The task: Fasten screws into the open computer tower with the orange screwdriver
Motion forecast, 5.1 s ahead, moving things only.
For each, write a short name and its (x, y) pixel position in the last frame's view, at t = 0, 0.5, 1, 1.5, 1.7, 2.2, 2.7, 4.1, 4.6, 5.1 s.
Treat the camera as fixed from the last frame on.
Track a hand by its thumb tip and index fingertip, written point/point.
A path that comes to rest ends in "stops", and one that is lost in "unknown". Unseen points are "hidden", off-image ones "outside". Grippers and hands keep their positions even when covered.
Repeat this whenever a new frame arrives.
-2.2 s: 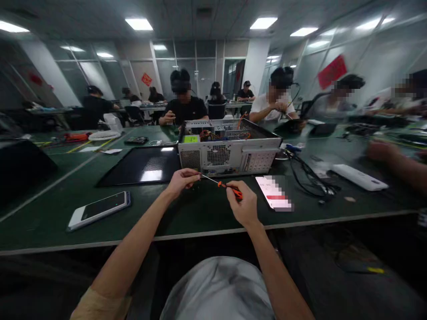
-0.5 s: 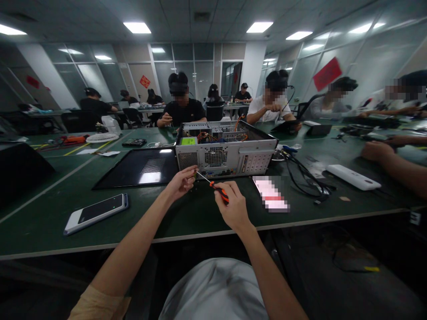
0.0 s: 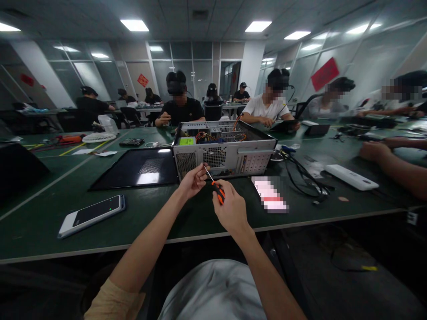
orange and black screwdriver: (215, 185) (211, 180) (213, 180) (210, 178) (211, 177) (206, 176) (204, 178) (202, 176) (199, 174) (202, 169)
right hand: (215, 192)/(214, 184) (213, 185)/(213, 184) (215, 186)/(214, 182) (212, 180)/(211, 182) (211, 174)/(209, 177) (205, 172)/(204, 175) (202, 171)/(202, 174) (209, 171)/(195, 175) (199, 186)/(193, 182) (200, 175)/(202, 169)

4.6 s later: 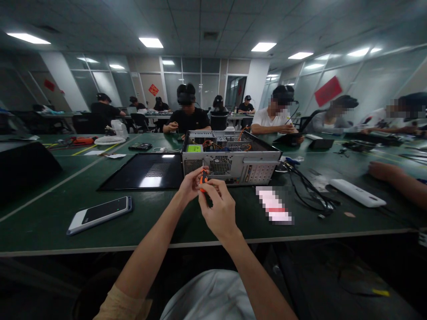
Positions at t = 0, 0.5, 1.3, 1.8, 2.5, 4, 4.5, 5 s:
right hand: (204, 192)/(198, 187) (205, 180)/(207, 175) (204, 187)/(208, 182) (202, 182)/(208, 192) (204, 183)/(210, 188) (202, 186)/(211, 176) (206, 183)/(212, 184) (208, 181)/(214, 189)

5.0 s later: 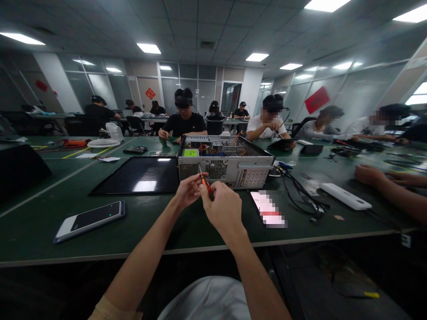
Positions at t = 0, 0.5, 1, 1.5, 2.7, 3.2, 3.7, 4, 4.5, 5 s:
left hand: (200, 175)/(206, 175) (199, 171)/(202, 179) (199, 173)/(206, 176) (199, 171)/(203, 175) (196, 169)/(201, 178) (192, 198)/(190, 196) (192, 202)/(191, 201) (181, 200)/(190, 198) (183, 201)/(187, 200) (187, 200)/(191, 198)
right hand: (204, 186)/(210, 194) (201, 182)/(201, 197) (205, 181)/(203, 194) (209, 192)/(207, 175) (189, 191)/(195, 187) (187, 190)/(196, 184) (192, 193)/(194, 189) (195, 191)/(197, 185) (197, 191)/(201, 183) (197, 190)/(201, 183)

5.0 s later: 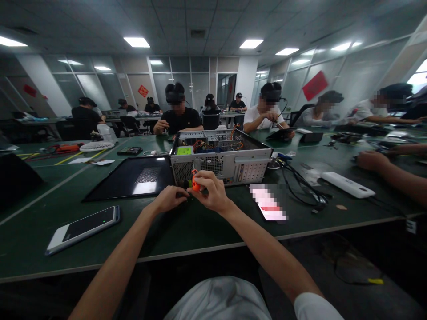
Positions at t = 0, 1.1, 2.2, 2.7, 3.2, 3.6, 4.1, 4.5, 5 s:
orange and black screwdriver: (195, 180) (196, 180) (192, 177) (194, 178) (196, 173) (196, 171) (194, 177) (193, 176) (196, 172)
right hand: (191, 190)/(195, 182) (191, 190)/(194, 181) (194, 187)/(188, 177) (191, 192)/(187, 185) (198, 185)/(195, 176) (200, 184)/(195, 175) (190, 193)/(187, 187) (192, 191)/(189, 183) (198, 190)/(191, 184)

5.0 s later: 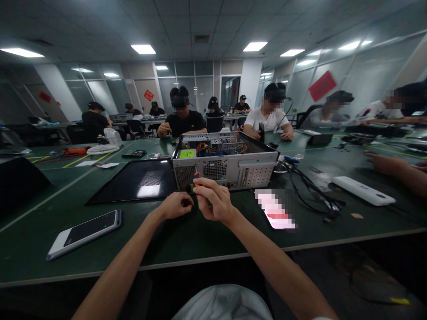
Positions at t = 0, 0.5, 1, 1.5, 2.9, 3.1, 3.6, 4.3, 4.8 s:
right hand: (200, 197)/(192, 190) (199, 192)/(199, 183) (203, 191)/(198, 182) (201, 196)/(193, 188) (196, 197)/(201, 185) (199, 193)/(206, 184) (201, 192)/(197, 183) (196, 195)/(196, 187) (200, 197)/(192, 191)

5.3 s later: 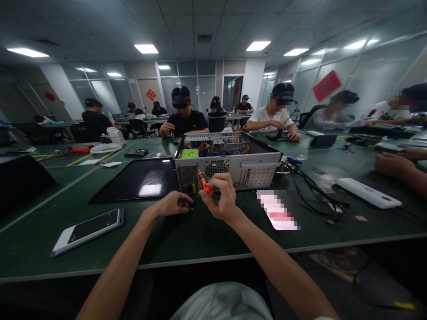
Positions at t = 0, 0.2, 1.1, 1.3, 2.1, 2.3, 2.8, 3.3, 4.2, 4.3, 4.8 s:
left hand: (188, 211)/(192, 206) (188, 209)/(193, 205) (191, 209)/(195, 206) (189, 209)/(196, 206) (193, 210)/(196, 208) (192, 211)/(196, 208) (198, 209)/(197, 208) (194, 200)/(195, 197) (198, 142)/(195, 144) (205, 149)/(196, 149) (203, 156)/(195, 152)
right hand: (202, 192)/(207, 186) (199, 194)/(204, 185) (210, 192)/(199, 186) (210, 191)/(199, 186) (209, 194)/(197, 187) (209, 194)/(196, 187) (203, 197)/(191, 189) (193, 198)/(194, 185) (199, 194)/(193, 188) (198, 195)/(196, 184) (198, 196)/(193, 189)

